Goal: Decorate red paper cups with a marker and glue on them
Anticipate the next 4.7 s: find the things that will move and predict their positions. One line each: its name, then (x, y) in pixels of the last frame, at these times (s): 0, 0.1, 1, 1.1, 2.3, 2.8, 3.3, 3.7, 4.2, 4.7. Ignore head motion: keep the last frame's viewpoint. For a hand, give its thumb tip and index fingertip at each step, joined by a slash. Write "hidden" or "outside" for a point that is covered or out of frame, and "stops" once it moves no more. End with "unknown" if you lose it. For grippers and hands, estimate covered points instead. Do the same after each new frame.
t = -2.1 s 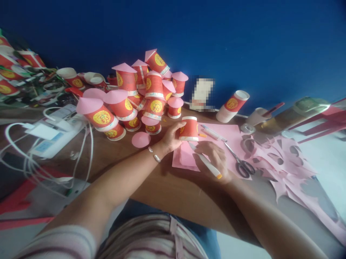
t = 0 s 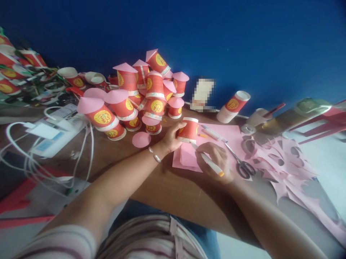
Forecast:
white marker with orange end: (211, 163) (211, 163) (210, 167) (208, 167) (203, 162) (207, 162) (210, 160) (206, 164) (204, 163) (203, 153)
right hand: (199, 152)/(197, 154) (199, 152)/(197, 154) (198, 155)/(195, 156) (198, 155)/(194, 155) (193, 155)/(189, 148) (196, 152)/(195, 154) (199, 150)/(198, 152) (196, 154)/(192, 153) (193, 157)/(189, 147) (197, 150)/(193, 143)

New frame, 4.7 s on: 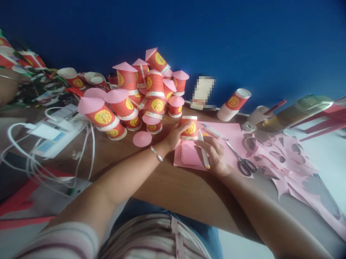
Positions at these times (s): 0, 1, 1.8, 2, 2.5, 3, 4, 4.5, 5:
white marker with orange end: (204, 151) (203, 148) (207, 162) (207, 162) (207, 161) (208, 162) (208, 163) (206, 162) (208, 164)
right hand: (198, 148)/(193, 141) (201, 144)/(194, 139) (195, 152)/(194, 150) (195, 152)/(194, 150) (196, 152)/(194, 150) (197, 152)/(195, 150) (198, 153)/(195, 153) stops

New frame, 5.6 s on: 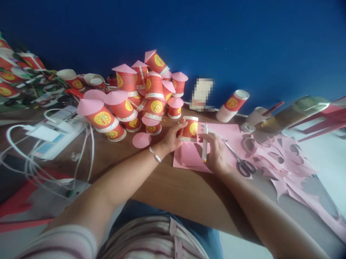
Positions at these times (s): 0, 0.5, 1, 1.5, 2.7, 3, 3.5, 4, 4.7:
white marker with orange end: (205, 144) (198, 147) (198, 147) (200, 146) (203, 151) (202, 153) (208, 169) (201, 170) (204, 150)
left hand: (187, 122)/(190, 123) (194, 128)/(192, 128) (192, 125)/(193, 127) (186, 122)/(190, 123) (186, 121)/(190, 123) (191, 124)/(193, 125) (190, 124)/(190, 125) (186, 123)/(193, 122) (184, 120)/(190, 120)
right hand: (197, 144)/(198, 135) (202, 146)/(192, 142) (202, 146)/(193, 143) (203, 144)/(194, 141) (200, 147)/(195, 143) (202, 146)/(194, 142) (193, 156)/(190, 151) (191, 159)/(189, 158) (200, 147)/(195, 142)

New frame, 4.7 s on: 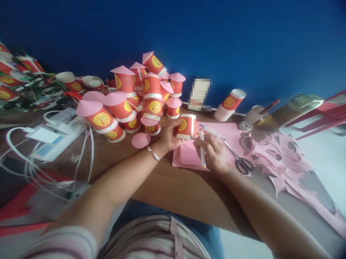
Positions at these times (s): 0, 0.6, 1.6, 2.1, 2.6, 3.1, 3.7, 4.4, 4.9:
red paper cup with yellow emblem: (187, 127) (190, 126) (187, 125) (189, 125) (189, 126) (191, 128) (192, 130) stops
white marker with orange end: (202, 149) (201, 149) (215, 139) (217, 132) (223, 127) (222, 130) (222, 131) (214, 147) (210, 145)
left hand: (183, 120)/(188, 119) (189, 123)/(192, 124) (186, 121)/(192, 124) (186, 124)/(188, 124) (192, 126)/(193, 124) (192, 127)/(196, 124) (201, 136)/(202, 130) (200, 136)/(200, 128) (199, 137)/(198, 127)
right hand: (199, 145)/(193, 141) (200, 145)/(192, 140) (211, 132)/(204, 125) (216, 125)/(208, 126) (215, 120)/(214, 125) (215, 124)/(215, 129) (211, 126)/(210, 130) (199, 135)/(200, 138) (199, 135)/(199, 137)

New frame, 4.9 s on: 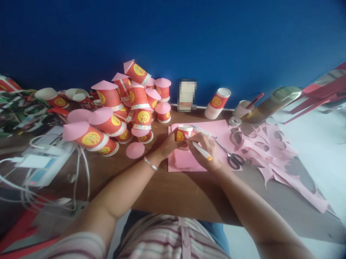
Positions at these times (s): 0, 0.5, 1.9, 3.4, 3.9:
white marker with orange end: (201, 150) (207, 146) (207, 153) (208, 149) (209, 148)
left hand: (189, 142)/(189, 131) (189, 140)/(188, 134) (190, 141)/(189, 135) (184, 136)/(186, 132) (181, 136)/(186, 131)
right hand: (189, 141)/(189, 144) (193, 138)/(194, 141) (192, 142)/(193, 145) (193, 139)/(195, 142) (195, 138)/(196, 142)

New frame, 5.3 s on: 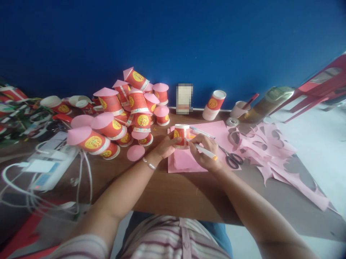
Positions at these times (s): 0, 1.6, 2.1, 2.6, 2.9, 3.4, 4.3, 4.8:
white marker with orange end: (205, 152) (207, 148) (199, 141) (196, 143) (192, 147) (192, 146) (196, 147) (203, 148)
left hand: (182, 138)/(185, 134) (180, 138)/(184, 133) (177, 133)/(181, 129) (175, 129)/(179, 126) (182, 137)/(183, 131) (177, 131)/(179, 129) (183, 142)/(185, 134) (184, 138)/(185, 134)
right hand: (191, 142)/(192, 146) (193, 139)/(195, 142) (192, 137)/(191, 133) (192, 139)/(189, 134) (193, 143)/(183, 139) (192, 143)/(182, 142) (189, 143)/(185, 132) (193, 140)/(191, 135)

